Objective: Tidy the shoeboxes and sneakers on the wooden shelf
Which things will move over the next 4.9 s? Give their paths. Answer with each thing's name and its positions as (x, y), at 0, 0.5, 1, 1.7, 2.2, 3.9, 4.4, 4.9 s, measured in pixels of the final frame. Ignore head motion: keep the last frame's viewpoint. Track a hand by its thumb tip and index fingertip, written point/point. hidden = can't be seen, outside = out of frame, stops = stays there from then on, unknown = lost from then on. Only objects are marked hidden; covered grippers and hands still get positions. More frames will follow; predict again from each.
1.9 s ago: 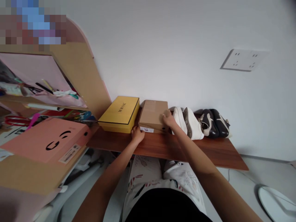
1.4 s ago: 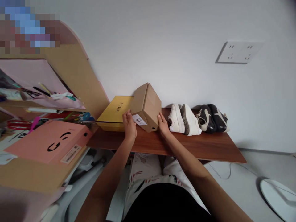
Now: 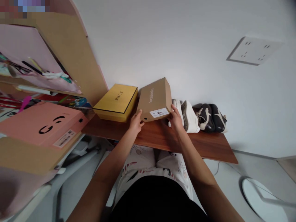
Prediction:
brown cardboard shoebox: (154, 100) (152, 102) (149, 105) stops
white sneaker: (178, 110) (178, 110) (178, 110) (179, 112) (175, 111) (173, 114) stops

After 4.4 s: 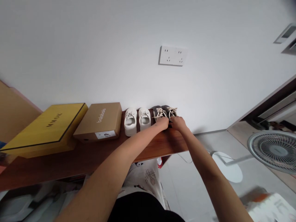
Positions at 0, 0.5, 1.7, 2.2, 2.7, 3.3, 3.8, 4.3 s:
brown cardboard shoebox: (100, 121) (100, 121) (100, 123) (95, 113) (102, 122) stops
right hand: (170, 125)/(171, 122) (169, 126)/(171, 123) (105, 129)/(112, 133) (90, 135)/(93, 124) (92, 140)/(89, 134) (127, 135)/(134, 126) (150, 124)/(153, 125) (166, 128)/(169, 126)

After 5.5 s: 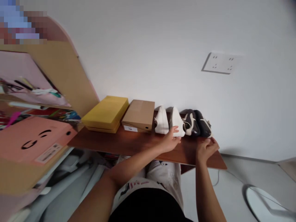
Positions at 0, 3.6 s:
left hand: (181, 138)/(178, 127) (89, 120)/(86, 118)
right hand: (209, 140)/(212, 138) (109, 121)/(114, 122)

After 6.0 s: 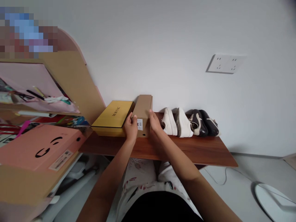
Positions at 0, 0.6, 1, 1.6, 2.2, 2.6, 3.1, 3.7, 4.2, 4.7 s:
white sneaker: (184, 124) (184, 124) (184, 124) (184, 124) (182, 120) (182, 118) (181, 120) (180, 123) stops
left hand: (134, 117)/(133, 113) (135, 125)/(137, 126) (134, 123)/(132, 121) (134, 127)/(129, 124) (174, 130)/(169, 126) (172, 132)/(172, 125) (172, 132)/(172, 125) (201, 134)/(194, 128) (204, 134)/(202, 128) (204, 136)/(204, 132)

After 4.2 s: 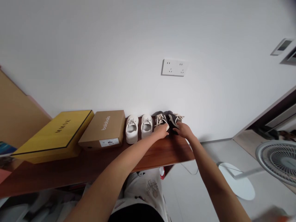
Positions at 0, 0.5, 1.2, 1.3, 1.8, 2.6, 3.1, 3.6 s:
yellow shoebox: (56, 134) (56, 134) (56, 134) (56, 134) (44, 134) (61, 135) stops
black sneaker with beige laces: (173, 120) (172, 122) (172, 127) stops
left hand: (168, 135)/(167, 129) (169, 137)/(169, 133) (90, 149)/(92, 149) (60, 153)/(64, 155) (42, 150)/(31, 153) (71, 155)/(65, 148) (136, 129)/(136, 128) (149, 138)/(148, 127)
right hand: (174, 130)/(176, 128) (173, 134)/(173, 130) (124, 146)/(125, 147) (111, 146)/(110, 150) (103, 137)/(122, 136) (110, 148)/(115, 136) (154, 134)/(154, 135) (174, 136)/(177, 133)

